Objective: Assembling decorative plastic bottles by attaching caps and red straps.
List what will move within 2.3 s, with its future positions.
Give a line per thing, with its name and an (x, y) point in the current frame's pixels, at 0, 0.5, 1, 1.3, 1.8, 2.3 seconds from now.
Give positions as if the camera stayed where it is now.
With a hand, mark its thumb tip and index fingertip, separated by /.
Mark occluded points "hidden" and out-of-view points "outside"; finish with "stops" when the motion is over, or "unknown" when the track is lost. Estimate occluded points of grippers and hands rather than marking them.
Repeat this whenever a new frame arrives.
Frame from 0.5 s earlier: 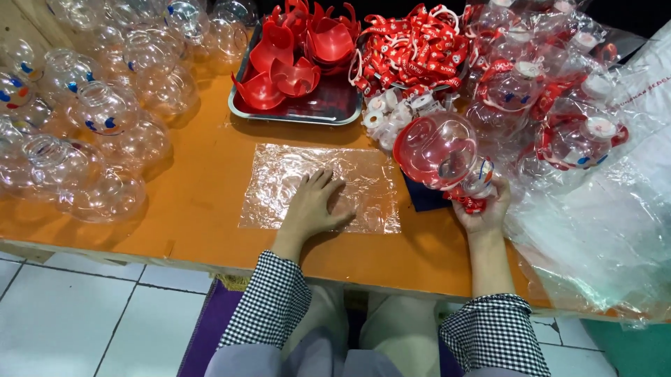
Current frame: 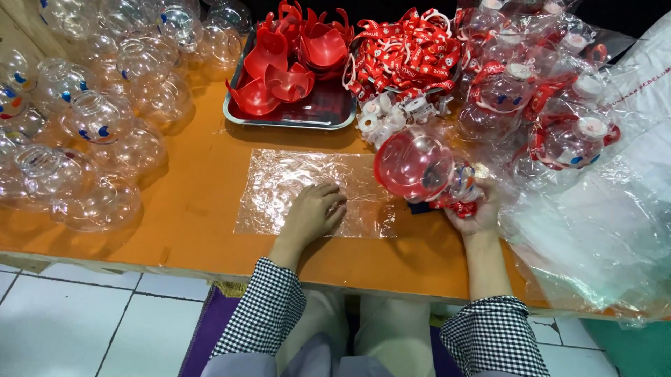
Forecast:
clear plastic bottle with red base and strap: (430, 172) (418, 177) (418, 182) (423, 181) (415, 186) (411, 192)
left hand: (345, 209)/(345, 200) (349, 206)/(349, 195) (363, 202)/(360, 200) (359, 189)/(358, 186) (356, 186)/(360, 182) (362, 185)/(365, 173)
right hand: (473, 176)/(458, 167) (466, 175)/(453, 172) (464, 176)/(453, 174) (469, 178)/(454, 173) (464, 182)/(454, 182) (457, 185)/(445, 175)

